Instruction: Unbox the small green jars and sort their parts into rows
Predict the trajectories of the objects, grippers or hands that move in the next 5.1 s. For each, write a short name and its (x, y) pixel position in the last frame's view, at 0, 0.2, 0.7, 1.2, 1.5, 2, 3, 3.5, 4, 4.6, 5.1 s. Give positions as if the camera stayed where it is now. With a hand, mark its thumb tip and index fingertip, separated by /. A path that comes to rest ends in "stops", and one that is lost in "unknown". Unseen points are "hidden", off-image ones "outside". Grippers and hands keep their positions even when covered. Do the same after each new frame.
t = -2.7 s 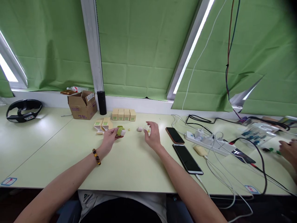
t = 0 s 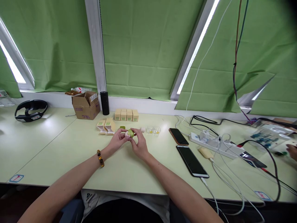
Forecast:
small green jar: (131, 133) (133, 132) (131, 138) hidden hidden hidden (135, 131) (127, 138) (124, 146) (127, 147) (128, 146)
pale pink jar insert: (127, 134) (130, 134) (130, 137) (128, 137) (129, 138) (130, 137) (119, 125) (118, 124) (134, 125) (138, 128) (138, 128)
left hand: (130, 135)/(128, 132) (129, 135)/(130, 135) (128, 139)/(133, 132) (128, 139)/(133, 132) (128, 140)/(133, 135) (129, 138)/(132, 134) (117, 124)/(120, 123) (115, 122)/(119, 121) (135, 127)/(136, 124) (138, 131)/(138, 129) (138, 130)/(138, 129)
right hand: (131, 137)/(130, 129) (133, 134)/(132, 128) (133, 131)/(130, 134) (130, 135)/(127, 133) (131, 136)/(126, 136) (131, 135)/(125, 134) (133, 134)/(134, 129) (127, 141)/(127, 135) (125, 151)/(122, 143) (129, 150)/(125, 145) (131, 149)/(125, 144)

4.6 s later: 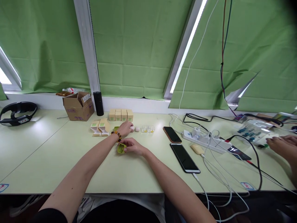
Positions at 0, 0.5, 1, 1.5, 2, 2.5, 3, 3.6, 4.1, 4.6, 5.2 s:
small green jar: (121, 148) (122, 147) (124, 146) (125, 140) (124, 137) (125, 137) (126, 136) (126, 137) (127, 136) (126, 135) (125, 136)
left hand: (133, 131)/(133, 129) (133, 130)/(133, 129) (132, 128)/(132, 124) (119, 139)/(125, 129) (125, 142)/(127, 132) (124, 141)/(126, 132) (122, 139)/(124, 133) (122, 137)/(123, 137) (123, 137)/(123, 135) (122, 136)/(122, 133) (123, 137)/(122, 137)
right hand: (123, 151)/(119, 146) (125, 149)/(119, 145) (126, 148)/(121, 144) (127, 141)/(124, 135) (127, 140)/(126, 133) (127, 137)/(124, 131) (127, 138)/(125, 130) (127, 139)/(125, 132) (125, 141)/(127, 132) (122, 140)/(126, 131) (123, 142)/(123, 132)

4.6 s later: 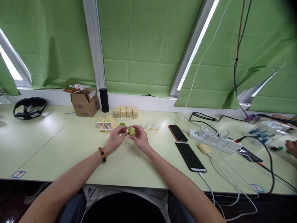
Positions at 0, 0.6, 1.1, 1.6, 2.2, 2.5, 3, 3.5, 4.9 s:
right hand: (129, 136)/(132, 127) (129, 138)/(129, 128) (130, 137)/(129, 128) (133, 137)/(130, 126) (132, 134)/(130, 131) (133, 133)/(129, 131) (135, 133)/(130, 134) (134, 132)/(131, 135) (134, 133)/(132, 136)

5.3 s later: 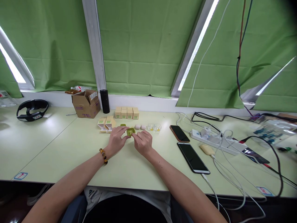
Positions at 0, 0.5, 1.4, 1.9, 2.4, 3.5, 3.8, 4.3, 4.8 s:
small green jar: (130, 132) (126, 129) (121, 126) (120, 125) (118, 122) (118, 125) stops
tiny yellow ring: hidden (132, 134) (129, 127) (132, 127) stops
left hand: (129, 134)/(129, 128) (125, 132)/(125, 125) (120, 129)/(119, 122) (121, 128)/(118, 122) (115, 120)/(120, 124) (116, 126)/(115, 129) (115, 128)/(116, 129) (117, 129)/(118, 126) (123, 128)/(126, 123)
right hand: (134, 134)/(133, 137) (135, 133)/(132, 136) (132, 127)/(129, 128) (130, 140)/(128, 141) (131, 143)/(128, 142) stops

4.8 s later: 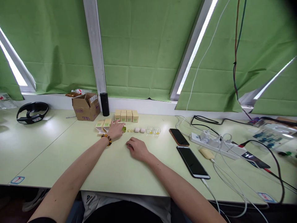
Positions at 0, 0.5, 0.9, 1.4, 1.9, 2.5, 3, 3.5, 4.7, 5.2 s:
small yellow carton: (135, 116) (135, 116) (135, 116) (135, 116) (135, 116) (135, 117) (132, 121) (129, 139) stops
left hand: (122, 131)/(125, 126) (121, 133)/(124, 126) (123, 142)/(125, 140) (123, 143)/(125, 143) (124, 143)/(125, 143) (124, 143)/(124, 144) (122, 137)/(124, 133) (126, 143)/(127, 131) (127, 140)/(127, 131) (124, 141)/(124, 129)
right hand: (129, 146)/(127, 145) (129, 146)/(126, 145) (129, 146)/(127, 145) (141, 124)/(138, 122) (139, 123)/(136, 115) (141, 122)/(135, 117) (135, 122)/(136, 116) (130, 146)/(131, 132) (131, 143)/(135, 132) (135, 144)/(135, 133)

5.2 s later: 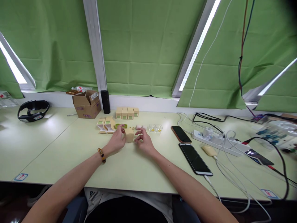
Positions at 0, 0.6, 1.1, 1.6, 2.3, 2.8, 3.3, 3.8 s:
left hand: (126, 139)/(125, 126) (120, 137)/(122, 126) (127, 141)/(126, 128) (129, 139)/(127, 130) (131, 142)/(134, 136) stops

